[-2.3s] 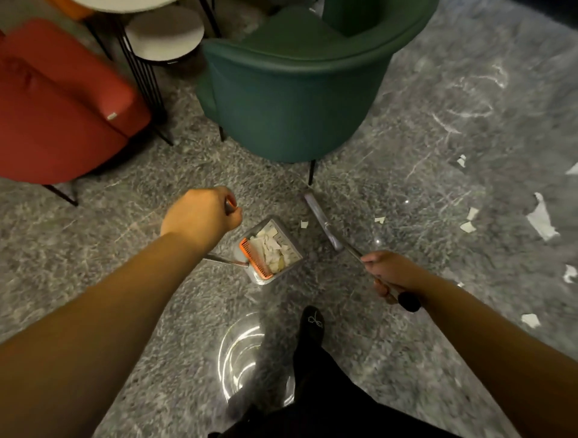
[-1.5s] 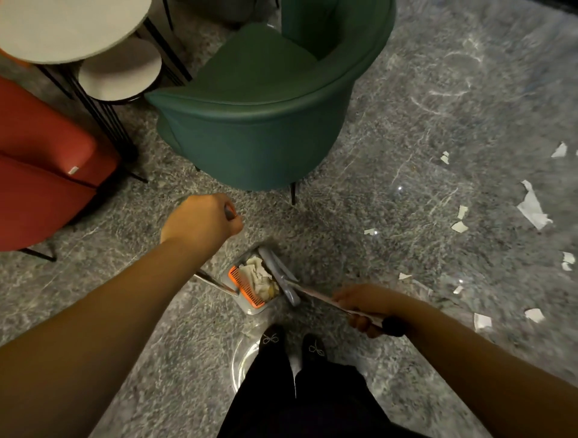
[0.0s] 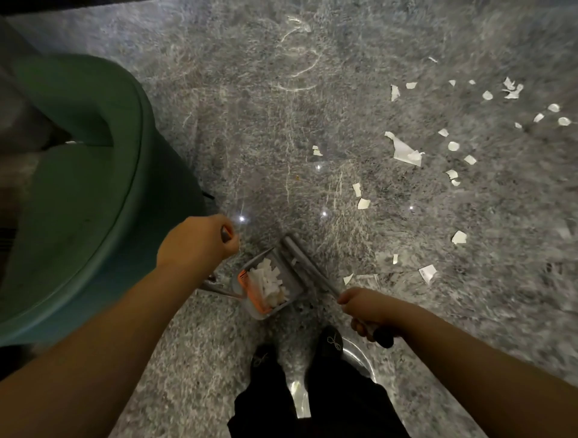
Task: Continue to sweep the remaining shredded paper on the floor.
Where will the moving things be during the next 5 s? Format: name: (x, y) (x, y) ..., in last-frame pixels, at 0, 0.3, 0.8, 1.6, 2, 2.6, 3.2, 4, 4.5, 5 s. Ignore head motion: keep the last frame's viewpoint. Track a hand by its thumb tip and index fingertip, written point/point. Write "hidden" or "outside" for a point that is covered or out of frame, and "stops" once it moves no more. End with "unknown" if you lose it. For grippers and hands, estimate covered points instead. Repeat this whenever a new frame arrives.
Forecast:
gray and orange long-handled dustpan: (268, 283) (261, 280) (285, 256) (313, 261) (353, 246) (451, 220) (468, 208) (513, 145) (552, 115) (546, 84)
gray broom with metal handle: (318, 275) (302, 280) (341, 263) (345, 288) (402, 288) (531, 283) (483, 252) (553, 199) outside (549, 128)
left hand: (236, 236)/(229, 238) (230, 225)/(221, 225) (271, 214)/(266, 210) (331, 219)/(323, 214) (351, 206)/(347, 200) (472, 177)/(461, 173) (483, 162)/(476, 157) (508, 103)/(498, 101) (552, 74)/(541, 73) (529, 45)/(521, 42)
right hand: (352, 310)/(342, 311) (336, 302)/(327, 299) (362, 312)/(354, 303) (359, 331)/(350, 320) (409, 331)/(401, 319) (536, 316)/(527, 309) (500, 287)/(488, 279) (565, 234)/(552, 229) outside (561, 156)/(553, 149)

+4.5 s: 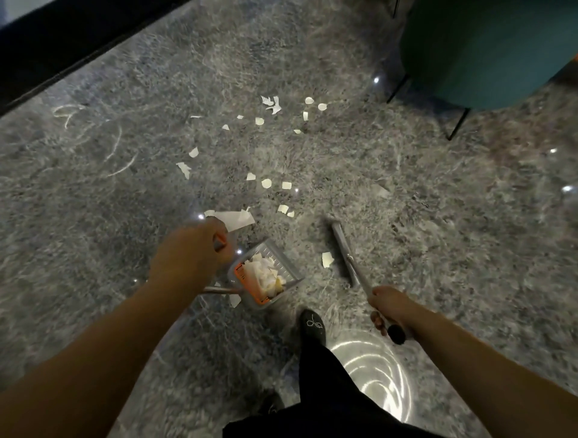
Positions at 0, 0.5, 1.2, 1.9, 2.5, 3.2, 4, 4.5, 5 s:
gray and orange long-handled dustpan: (263, 275) (237, 243) (101, 340) outside (16, 325) (18, 308) outside outside (11, 340)
gray broom with metal handle: (358, 273) (287, 230) (175, 285) (87, 320) (121, 249) (131, 230) (57, 300) (113, 255) (156, 230)
large torn white paper scrap: (234, 219) (234, 219) (234, 219) (234, 219) (234, 219) (212, 231) (151, 292) (194, 256) (236, 213)
left hand: (232, 239)/(223, 242) (190, 222)/(182, 220) (13, 353)/outside outside outside outside outside outside outside
right hand: (373, 302)/(368, 303) (312, 253)/(302, 253) (215, 294)/(202, 290) (122, 307)/(120, 312) (152, 237)/(144, 240) (162, 223)/(157, 224) (81, 282)/(81, 289) (146, 241)/(135, 246) (181, 222)/(180, 224)

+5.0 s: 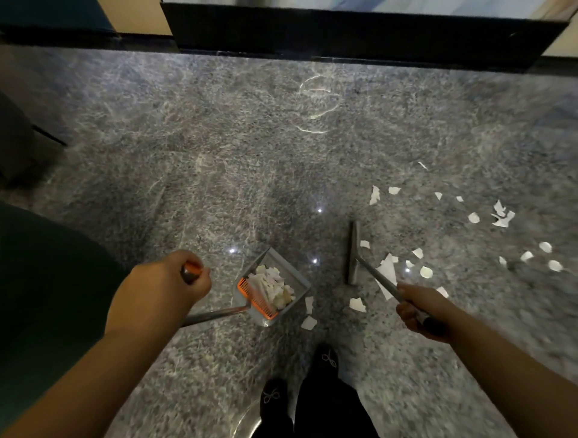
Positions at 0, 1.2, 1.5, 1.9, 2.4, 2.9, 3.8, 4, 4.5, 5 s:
gray and orange long-handled dustpan: (271, 287) (342, 323) (417, 292) (482, 251) (475, 211) (412, 158) (421, 111) (431, 100) (482, 95) (526, 84)
gray broom with metal handle: (373, 272) (399, 338) (466, 303) (527, 271) (506, 237) (438, 210) (441, 137) (442, 129) (507, 148) (560, 139)
large torn white paper scrap: (387, 275) (387, 275) (403, 276) (467, 253) stops
left hand: (209, 271)/(203, 267) (299, 289)/(290, 285) (371, 257)/(363, 254) (435, 220)/(430, 216) (433, 174)/(427, 170) (383, 131)/(380, 127) (385, 94)/(384, 88) (398, 87)/(399, 80) (453, 72)/(452, 67) (496, 47)/(495, 40)
right hand: (399, 291)/(395, 289) (444, 374)/(429, 367) (514, 332)/(495, 321) (561, 302)/(540, 297) (538, 271)/(529, 261) (463, 236)/(454, 229) (461, 157)/(455, 150) (462, 146)/(456, 140) (529, 173)/(523, 166) (564, 157)/(558, 153)

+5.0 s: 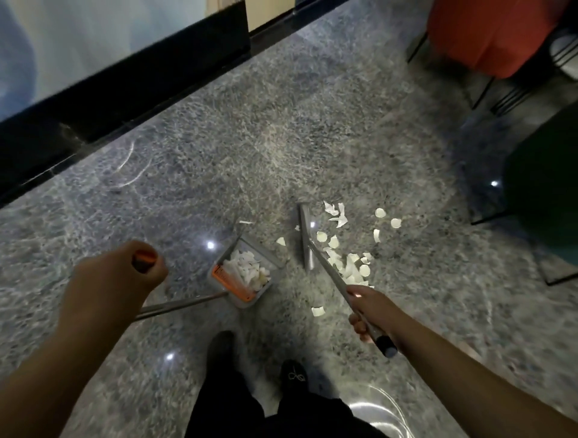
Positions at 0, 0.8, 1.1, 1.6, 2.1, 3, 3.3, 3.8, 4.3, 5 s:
gray and orange long-handled dustpan: (244, 272) (130, 155) (138, 151) (227, 144) (295, 133) (346, 93) (361, 110) (363, 136) (366, 155) (363, 163)
gray broom with metal handle: (327, 266) (210, 176) (218, 177) (299, 201) (351, 196) (379, 165) (373, 186) (383, 199) (418, 239) (361, 210)
large torn white paper scrap: (352, 274) (352, 274) (352, 274) (352, 274) (352, 274) (352, 274) (352, 274) (352, 274) (352, 274) (324, 232)
left hand: (164, 264)/(152, 261) (55, 145)/(46, 136) (79, 135)/(73, 129) (173, 114)/(163, 116) (254, 90)/(249, 90) (331, 63)/(328, 55) (352, 78)/(350, 70) (359, 101)/(360, 89) (378, 127)/(374, 117) (382, 135)/(379, 126)
right hand: (346, 294)/(338, 289) (222, 197)/(219, 190) (231, 198)/(228, 194) (316, 226)/(313, 223) (360, 219)/(358, 214) (370, 187)/(372, 179) (361, 209)/(362, 200) (369, 221)/(369, 216) (400, 265)/(395, 266) (346, 243)/(347, 243)

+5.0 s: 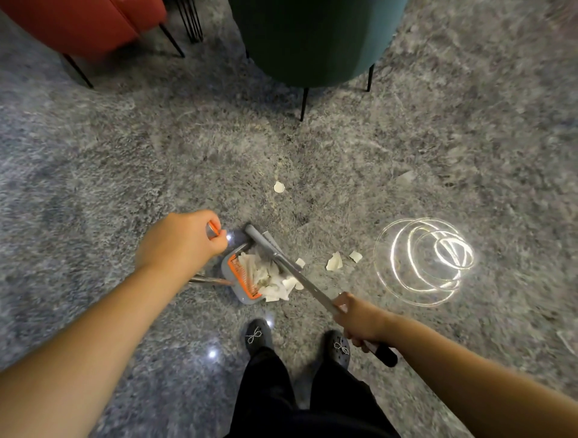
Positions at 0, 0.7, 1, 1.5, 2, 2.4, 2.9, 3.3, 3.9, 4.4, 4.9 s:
gray and orange long-handled dustpan: (255, 271) (268, 284) (278, 289) (263, 292) (217, 307) (205, 323) (192, 369) (159, 401) (128, 416) (101, 429) (78, 410)
gray broom with metal handle: (298, 275) (351, 268) (397, 270) (361, 295) (256, 306) (265, 319) (320, 353) (331, 378) (262, 401) (170, 424) (164, 401)
large torn white paper scrap: (281, 285) (301, 301) (301, 301) (301, 301) hidden hidden hidden hidden hidden hidden hidden
left hand: (225, 233)/(213, 235) (216, 244)/(206, 247) (224, 250)/(216, 252) (221, 245)/(214, 245) (206, 257)/(195, 257) (167, 274)/(157, 274) (116, 323)/(105, 326) (92, 346)/(82, 349) (97, 360)/(82, 364) (77, 376)/(63, 379) outside
right hand: (336, 313)/(334, 309) (394, 320)/(389, 310) (431, 318)/(427, 310) (384, 339)/(382, 329) (275, 349)/(269, 343) (289, 374)/(289, 356) (343, 404)/(342, 386) outside/(353, 421) outside outside outside

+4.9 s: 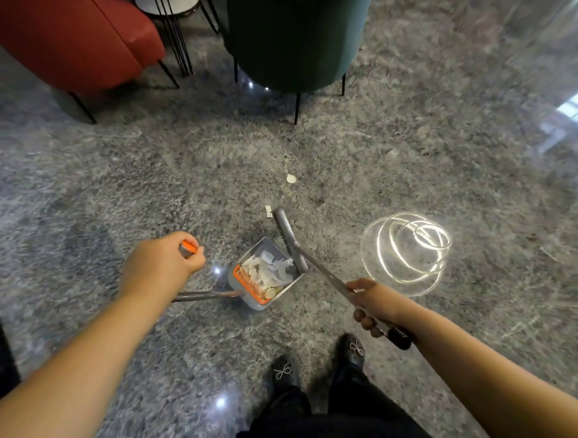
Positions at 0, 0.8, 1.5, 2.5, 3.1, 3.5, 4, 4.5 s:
gray and orange long-handled dustpan: (264, 275) (249, 176) (243, 147) (228, 169) (331, 101) (444, 48) (484, 3) outside
gray broom with metal handle: (318, 266) (322, 148) (294, 125) (262, 186) (351, 136) (449, 92) (481, 50) (504, 7)
left hand: (202, 248)/(195, 252) (211, 153)/(204, 152) (202, 130)/(195, 128) (205, 144)/(200, 145) (306, 78)/(301, 77) (413, 30)/(409, 28) outside outside
right hand: (350, 293)/(342, 288) (347, 159)/(346, 164) (323, 137)/(322, 137) (291, 208)/(288, 209) (375, 167)/(368, 170) (467, 116)/(453, 121) (495, 69)/(483, 76) (512, 22)/(501, 30)

